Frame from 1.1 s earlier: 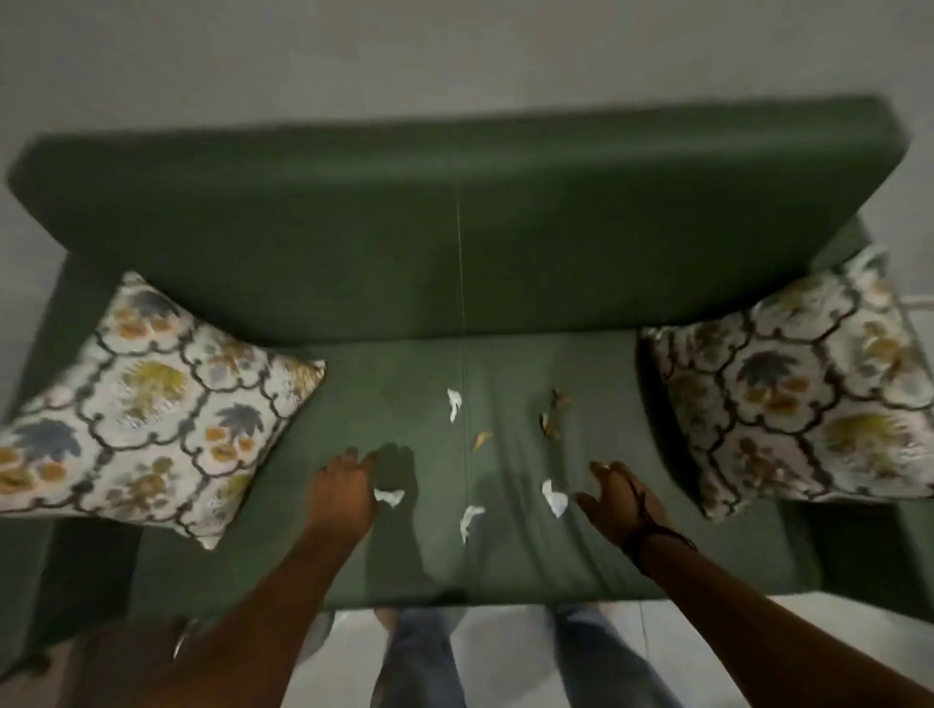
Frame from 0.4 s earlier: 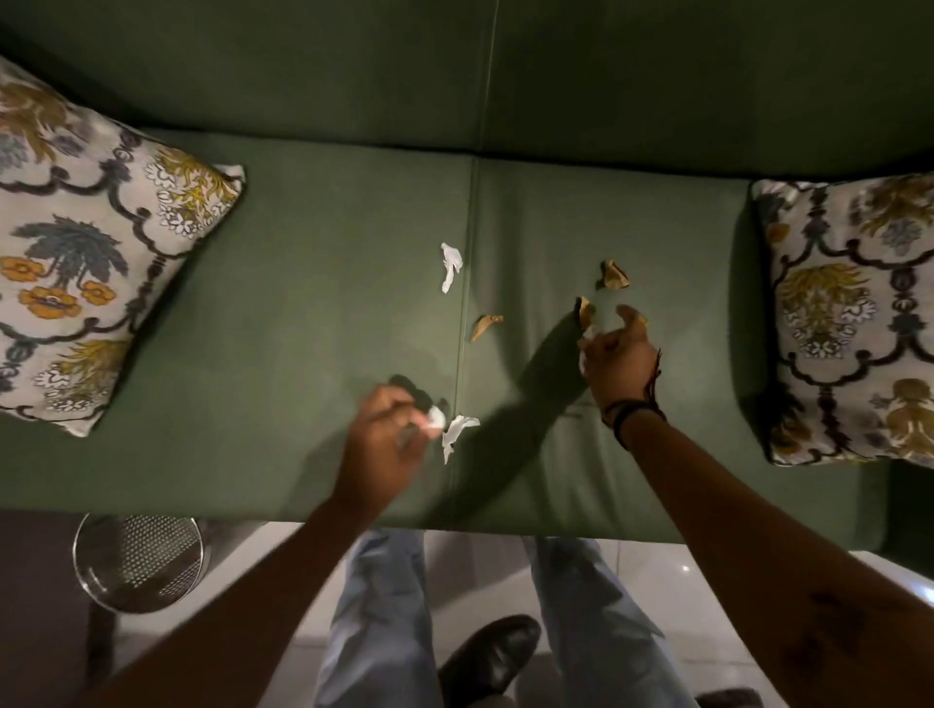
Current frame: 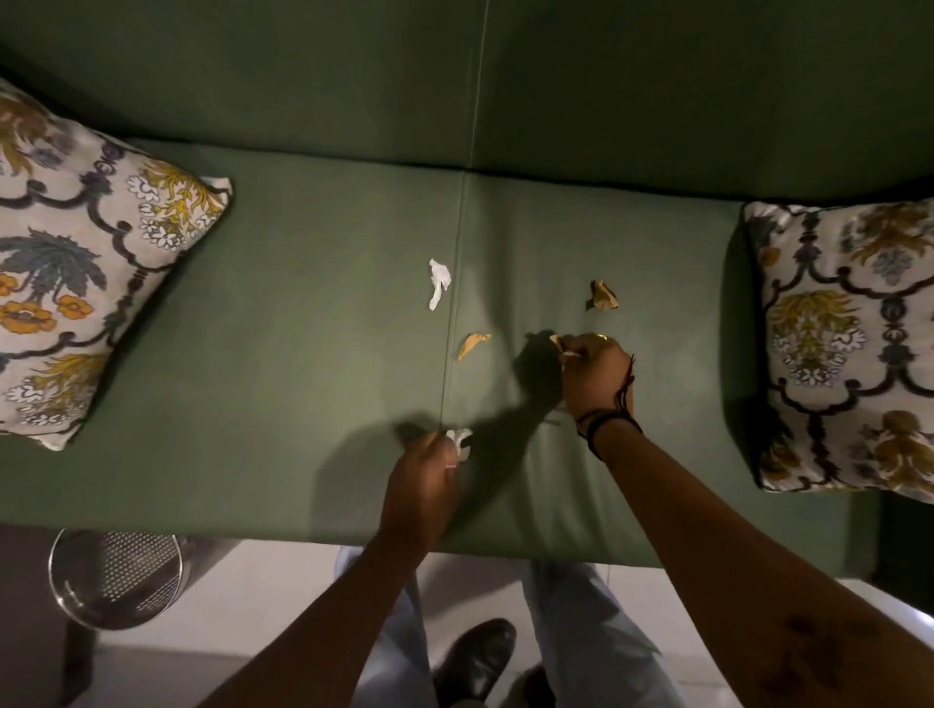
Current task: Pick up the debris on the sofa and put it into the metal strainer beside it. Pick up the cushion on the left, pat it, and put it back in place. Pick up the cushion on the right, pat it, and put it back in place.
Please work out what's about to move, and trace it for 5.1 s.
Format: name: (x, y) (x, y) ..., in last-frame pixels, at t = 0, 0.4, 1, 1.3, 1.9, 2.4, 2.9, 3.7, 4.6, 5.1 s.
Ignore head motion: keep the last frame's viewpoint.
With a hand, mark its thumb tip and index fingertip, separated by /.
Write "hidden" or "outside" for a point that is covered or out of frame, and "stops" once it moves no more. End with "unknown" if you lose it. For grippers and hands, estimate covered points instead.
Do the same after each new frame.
white tissue scrap: (458, 444) (488, 344) (308, 470) (72, 595) hidden hidden hidden hidden hidden hidden
white tissue scrap: (599, 339) (628, 307) (402, 428) (106, 592) hidden hidden hidden hidden hidden hidden
white tissue scrap: (438, 282) (438, 282) (438, 282) (438, 282) (438, 282) (421, 300) (93, 578) hidden hidden hidden
brown peel scrap: (603, 295) (600, 295) (394, 407) hidden hidden hidden hidden hidden hidden hidden
floral patterned cushion: (73, 270) (73, 270) (73, 270) (73, 270) (73, 270) (73, 270) (73, 270) outside outside outside
floral patterned cushion: (849, 347) (849, 347) (849, 347) (849, 347) (849, 347) (849, 347) (849, 347) (849, 347) (849, 347) outside
left hand: (451, 463)/(453, 462) (489, 341)/(481, 328) (317, 482)/(315, 487) (91, 597)/(76, 610) (218, 452)/(153, 423) (286, 432)/(224, 397) (38, 647)/outside outside (299, 271)/(247, 248) outside
right hand: (579, 350)/(566, 349) (617, 301)/(621, 295) (401, 419)/(398, 436) (120, 591)/(94, 609) (312, 339)/(321, 313) (435, 302)/(425, 301) (103, 561)/(95, 555) outside (423, 293)/(508, 269) outside

